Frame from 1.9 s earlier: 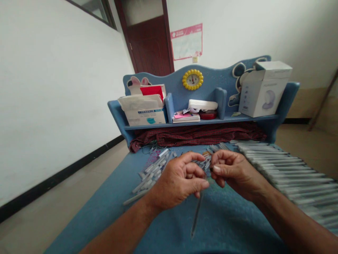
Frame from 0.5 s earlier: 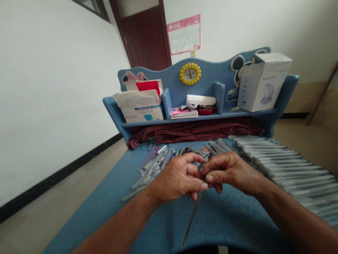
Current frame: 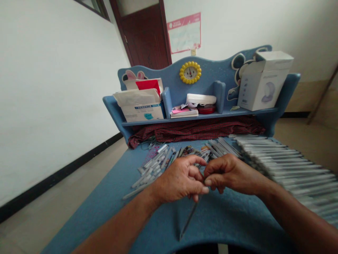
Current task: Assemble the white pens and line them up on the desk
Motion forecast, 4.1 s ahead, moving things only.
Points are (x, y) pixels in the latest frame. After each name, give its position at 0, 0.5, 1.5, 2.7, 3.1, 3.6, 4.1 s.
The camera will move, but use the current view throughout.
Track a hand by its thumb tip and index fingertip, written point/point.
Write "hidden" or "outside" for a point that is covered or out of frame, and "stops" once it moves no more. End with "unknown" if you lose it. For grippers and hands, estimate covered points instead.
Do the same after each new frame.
translucent white pen: (191, 214) (190, 208) (202, 168) (202, 168) (202, 169) (204, 167) (200, 176)
left hand: (210, 193)/(207, 168) (209, 188)/(206, 162) (202, 178)/(195, 179) (200, 178)/(193, 179) (198, 178)/(193, 179) (195, 175)/(194, 176) (197, 181)/(194, 183)
right hand: (205, 184)/(208, 188) (201, 178)/(212, 191) (206, 156)/(213, 165) (207, 155)/(216, 169) (207, 158)/(216, 169) (207, 158)/(216, 169) (205, 181)/(206, 183)

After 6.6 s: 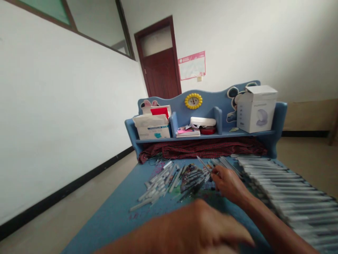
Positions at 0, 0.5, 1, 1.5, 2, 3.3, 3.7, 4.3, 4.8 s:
translucent white pen: (207, 168) (204, 169) (206, 169) (204, 169) (200, 170) (196, 175) stops
right hand: (212, 174)/(212, 180) (208, 176)/(207, 180) (207, 173)/(209, 178) (205, 175)/(209, 181) (203, 176)/(207, 183) (205, 184)/(203, 189) (203, 182)/(202, 188) (202, 185)/(203, 189) (200, 183)/(199, 187)

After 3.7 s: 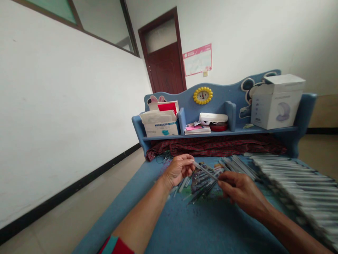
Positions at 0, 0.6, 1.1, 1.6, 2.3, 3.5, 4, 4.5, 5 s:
translucent white pen: (208, 173) (208, 173) (210, 174) (211, 175) (215, 167) (206, 175) (236, 169) (324, 177) (315, 179)
left hand: (195, 162)/(194, 161) (196, 159)/(196, 161) (204, 162)/(201, 165) (207, 163)/(202, 168) (192, 151)/(194, 157) (186, 165)/(187, 168) stops
right hand: (218, 182)/(216, 188) (217, 185)/(218, 189) (215, 182)/(213, 187) (216, 183)/(214, 189) (220, 176)/(220, 183) (215, 181)/(214, 186) (251, 172)/(252, 176) (325, 180)/(321, 184) (327, 184)/(315, 184)

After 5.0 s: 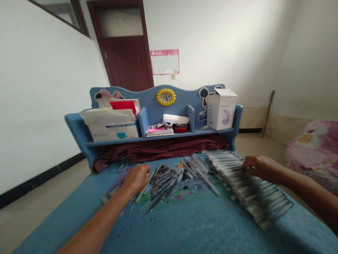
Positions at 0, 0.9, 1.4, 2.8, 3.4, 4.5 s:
translucent white pen barrel: hidden hidden hidden (189, 182) (191, 197) (188, 204)
left hand: (148, 175)/(149, 177) (148, 177)/(149, 178) (145, 180)/(148, 181) (167, 176)/(169, 177) (170, 158)/(172, 156) (181, 163)/(178, 161)
right hand: (248, 171)/(243, 172) (228, 173)/(227, 176) (208, 181)/(206, 183) (191, 187)/(183, 180) (186, 190)/(192, 198) (179, 200)/(188, 205)

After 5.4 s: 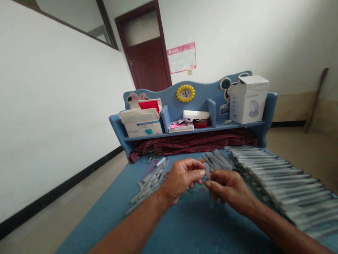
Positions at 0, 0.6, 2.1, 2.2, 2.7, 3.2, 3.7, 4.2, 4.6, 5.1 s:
translucent white pen barrel: (210, 186) (179, 159) (189, 184) (188, 184) (189, 191) (191, 195) (189, 197) (189, 196) (189, 194) (191, 193)
left hand: (206, 173)/(206, 170) (185, 178)/(188, 176) (190, 200)/(194, 202) (189, 201)/(193, 203) (188, 208)/(193, 208) (187, 213)/(187, 222) (186, 215)/(185, 221) (183, 215)/(179, 216) (182, 213)/(175, 214) (184, 213)/(184, 217)
right hand: (204, 183)/(209, 190) (174, 164)/(178, 170) (198, 167)/(197, 167) (197, 168)/(196, 168) (198, 178)/(198, 174) (196, 184)/(206, 192) (195, 185)/(203, 192) (194, 186)/(206, 196) (193, 183)/(206, 193) (194, 180)/(207, 192)

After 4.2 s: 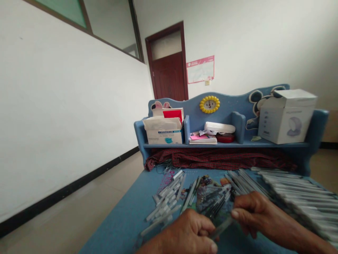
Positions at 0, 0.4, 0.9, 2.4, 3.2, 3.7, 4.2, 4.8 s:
translucent white pen barrel: (222, 227) (222, 224) (224, 224) (224, 224) (221, 224) (217, 201) (218, 198) (214, 194)
left hand: outside (214, 251)/(206, 250) (217, 250)/outside (216, 244)/(215, 250) (209, 216)/(208, 215) unknown
right hand: (231, 216)/(245, 233) (230, 212)/(244, 228) (229, 208)/(246, 227) (227, 210)/(248, 227) (231, 227)/(244, 240) (228, 211)/(232, 222) (229, 208)/(234, 219) (223, 208)/(225, 217)

